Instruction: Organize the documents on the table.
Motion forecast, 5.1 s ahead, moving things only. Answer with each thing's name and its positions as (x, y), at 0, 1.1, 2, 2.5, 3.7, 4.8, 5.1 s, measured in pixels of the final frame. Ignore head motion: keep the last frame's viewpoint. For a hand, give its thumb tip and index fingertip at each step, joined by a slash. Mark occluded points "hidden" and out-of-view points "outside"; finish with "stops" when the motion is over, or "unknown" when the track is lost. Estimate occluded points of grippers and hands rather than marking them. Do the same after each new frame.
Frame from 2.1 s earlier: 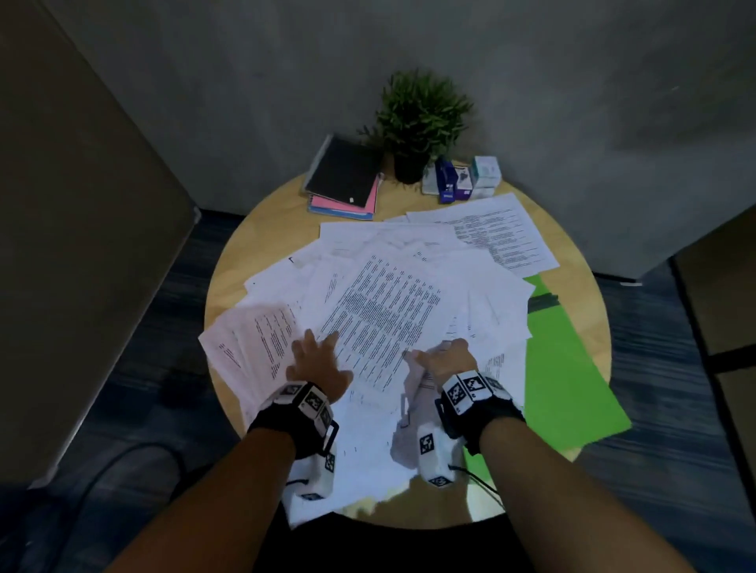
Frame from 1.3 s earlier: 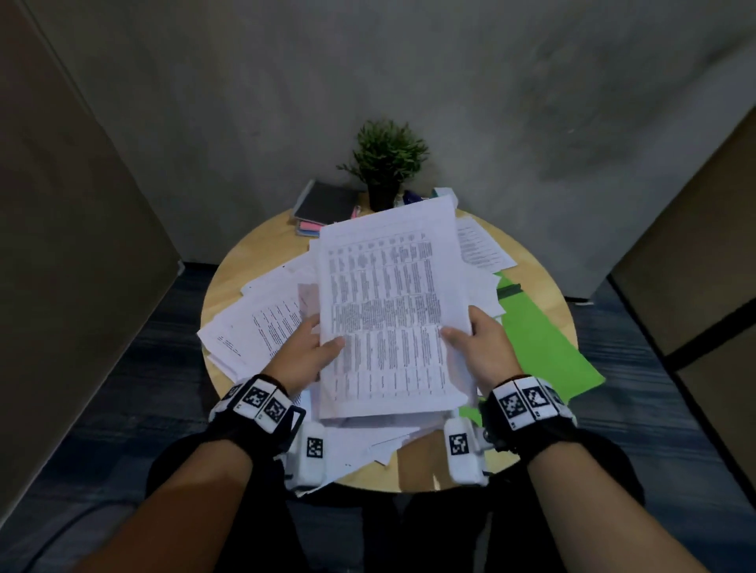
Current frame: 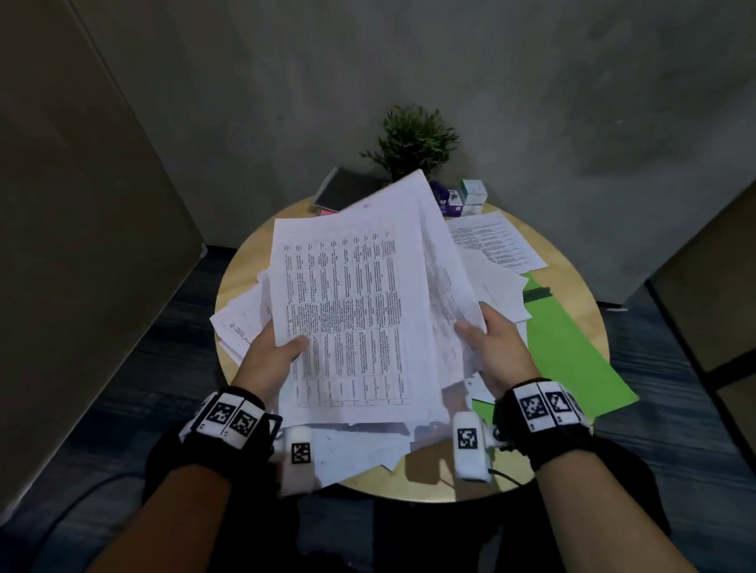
stack of printed papers: (354, 310) (332, 326) (307, 307) (278, 301) (380, 240) (263, 297) (270, 302)
left hand: (300, 338)/(301, 313) (280, 338)/(282, 321) (259, 331)/(257, 307) (227, 326)/(225, 304) (319, 282)/(318, 269) (206, 303)/(201, 285) (212, 308)/(213, 293)
right hand: (455, 321)/(446, 306) (409, 346)/(452, 341) (401, 287)/(402, 292) (387, 331)/(396, 323) (454, 274)/(454, 254) (368, 331)/(386, 311) (389, 319)/(387, 314)

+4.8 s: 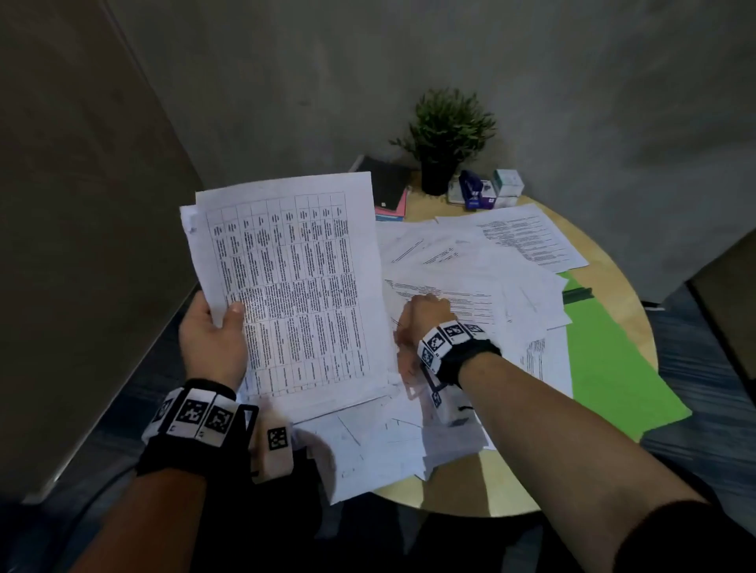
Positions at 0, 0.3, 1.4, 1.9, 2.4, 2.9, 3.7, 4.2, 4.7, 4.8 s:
stack of printed papers: (293, 295) (300, 300) (297, 298) (306, 299) (400, 298) (439, 273) (425, 285) (509, 293) (569, 350) (568, 353)
left hand: (237, 302)/(231, 282) (243, 307)/(243, 291) (242, 306)/(246, 288) (252, 307)/(256, 285) (330, 296)/(341, 273) (373, 287)/(375, 268) (359, 285)/(363, 270) (449, 305)/(443, 284) (533, 353)/(512, 315) (535, 346)/(511, 313)
right hand: (400, 332)/(417, 311) (422, 320)/(419, 315) (409, 344)/(433, 315) (436, 320)/(434, 315) (500, 279)/(507, 265) (514, 288)/(515, 269) (492, 302)/(497, 284) (580, 322)/(579, 313) (625, 377)/(629, 375) (614, 376)/(626, 378)

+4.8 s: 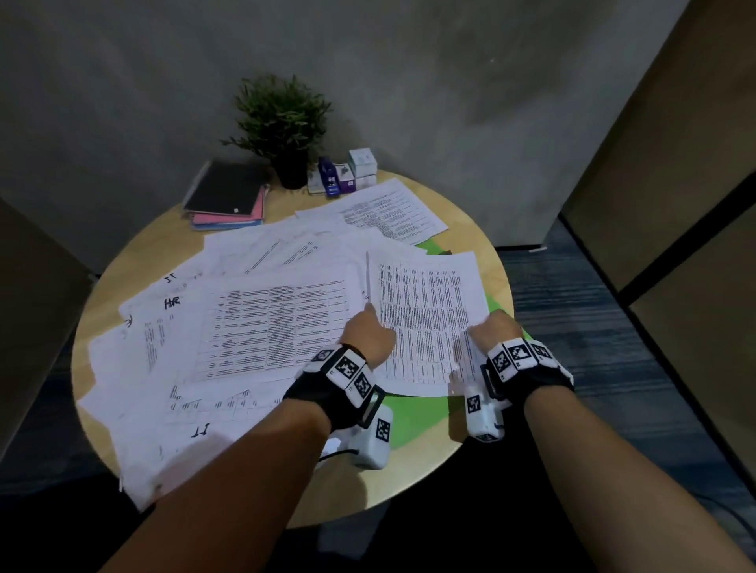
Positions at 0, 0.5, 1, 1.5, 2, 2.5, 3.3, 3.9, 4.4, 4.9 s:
stack of printed papers: (426, 321) (357, 377) stops
stack of printed papers with red IT label: (279, 327) (279, 327) (264, 325) (221, 310) (156, 274) (179, 277) (173, 261) (138, 286) (81, 265) (26, 241)
left hand: (386, 326)/(365, 297) (235, 311)/(237, 294) (227, 340)/(227, 323) (182, 313)/(177, 286) (102, 307)/(103, 301) (122, 303)/(126, 294) (110, 300)/(109, 285) (87, 307)/(82, 295) (35, 307)/(34, 296) outside
right hand: (473, 331)/(486, 330) (341, 312)/(364, 299) (345, 307)/(346, 303) (259, 224)/(279, 232) (304, 299)/(336, 291) (327, 279)/(329, 279) (275, 175)/(281, 180) (281, 329)/(257, 286) (265, 255)/(263, 260) (303, 158)/(304, 162)

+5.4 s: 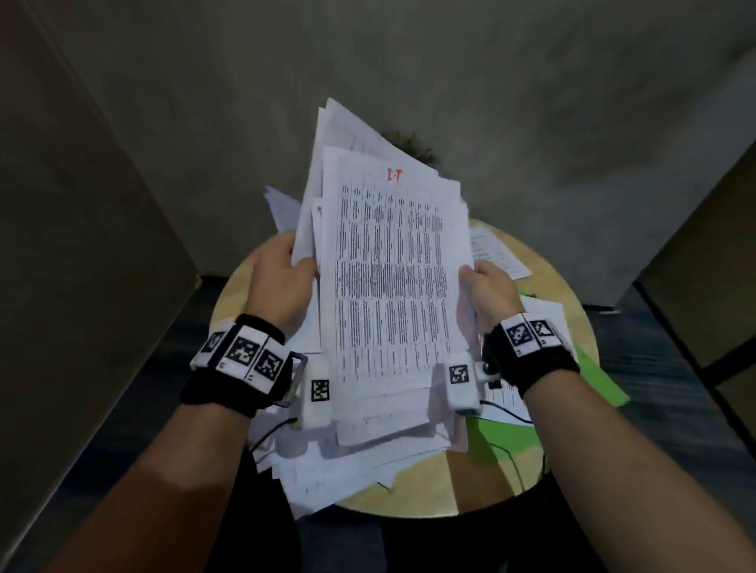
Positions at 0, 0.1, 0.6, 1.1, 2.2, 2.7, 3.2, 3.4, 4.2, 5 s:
stack of printed papers with red IT label: (385, 279) (395, 299) (416, 322) (440, 293) (381, 287) (428, 297) (534, 340) (533, 347) (506, 346) (506, 346)
stack of printed papers with torn corner: hidden hidden hidden hidden hidden hidden (399, 316) (399, 316) (386, 312) (339, 282)
left hand: (313, 260)/(324, 240) (331, 275)/(347, 251) (388, 270)/(379, 281) (371, 291)/(371, 220) (312, 287)/(303, 266) (357, 318)/(356, 306) (475, 338)/(457, 317) (487, 352)/(464, 325) (350, 348)/(341, 331) (294, 320)/(291, 295)
right hand: (462, 262)/(454, 271) (446, 284)/(452, 295) (436, 331)/(440, 319) (460, 318)/(462, 297) (438, 291)/(445, 271) (475, 326)/(482, 315) (567, 355)/(579, 353) (543, 365)/(564, 374) (414, 332)/(425, 353) (397, 306)/(384, 284)

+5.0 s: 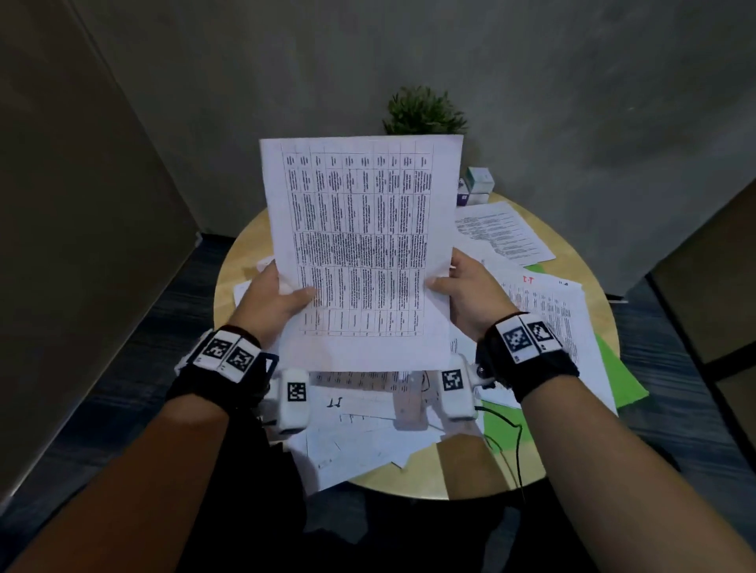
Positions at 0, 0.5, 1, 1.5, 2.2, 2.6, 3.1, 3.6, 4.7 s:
stack of printed papers with torn corner: (361, 252) (292, 265) (324, 279) (362, 274) (297, 263) (329, 278) (316, 266) (284, 261) (317, 266)
left hand: (311, 289)/(309, 262) (238, 302)/(242, 282) (266, 309)/(274, 288) (305, 307)/(310, 280) (243, 308)/(251, 274) (267, 303)/(275, 277) (259, 300)/(265, 271) (230, 298)/(236, 277) (254, 297)/(259, 270)
right hand: (425, 283)/(414, 257) (381, 366)/(425, 339) (460, 324)/(454, 318) (422, 294)/(407, 275) (411, 345)/(431, 325) (455, 281)/(448, 273) (423, 270)/(424, 287) (384, 335)/(422, 310) (420, 256)/(418, 270)

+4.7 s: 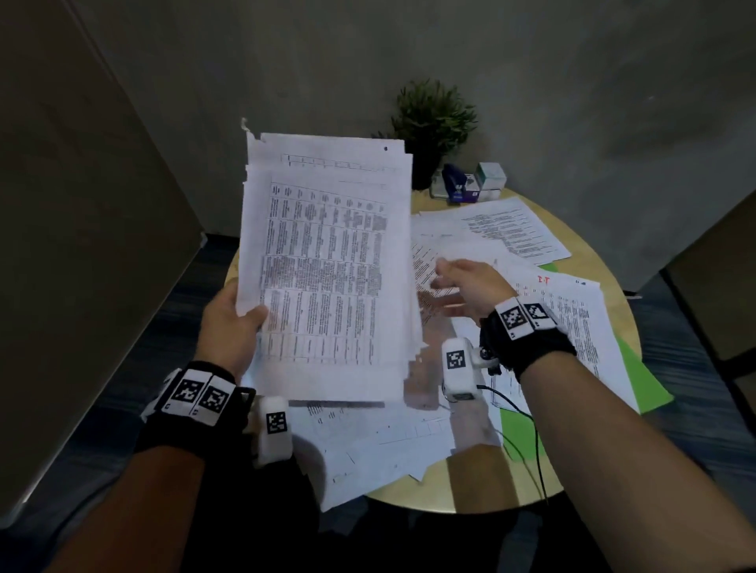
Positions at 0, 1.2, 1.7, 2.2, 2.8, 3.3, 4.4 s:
stack of printed papers with torn corner: (327, 272) (282, 255) (381, 259) (404, 223) (411, 262) (455, 271) (564, 323)
left hand: (264, 306)/(268, 277) (232, 303)/(236, 276) (316, 305)/(321, 274) (340, 287)/(334, 262) (334, 277)/(330, 251) (390, 306)/(383, 283) (438, 286)/(425, 260)
right hand: (435, 259)/(432, 274) (428, 302)/(422, 292) (493, 262)/(467, 277) (492, 274)/(493, 250) (486, 284)/(497, 262) (538, 317)/(537, 306) (514, 306)/(518, 312)

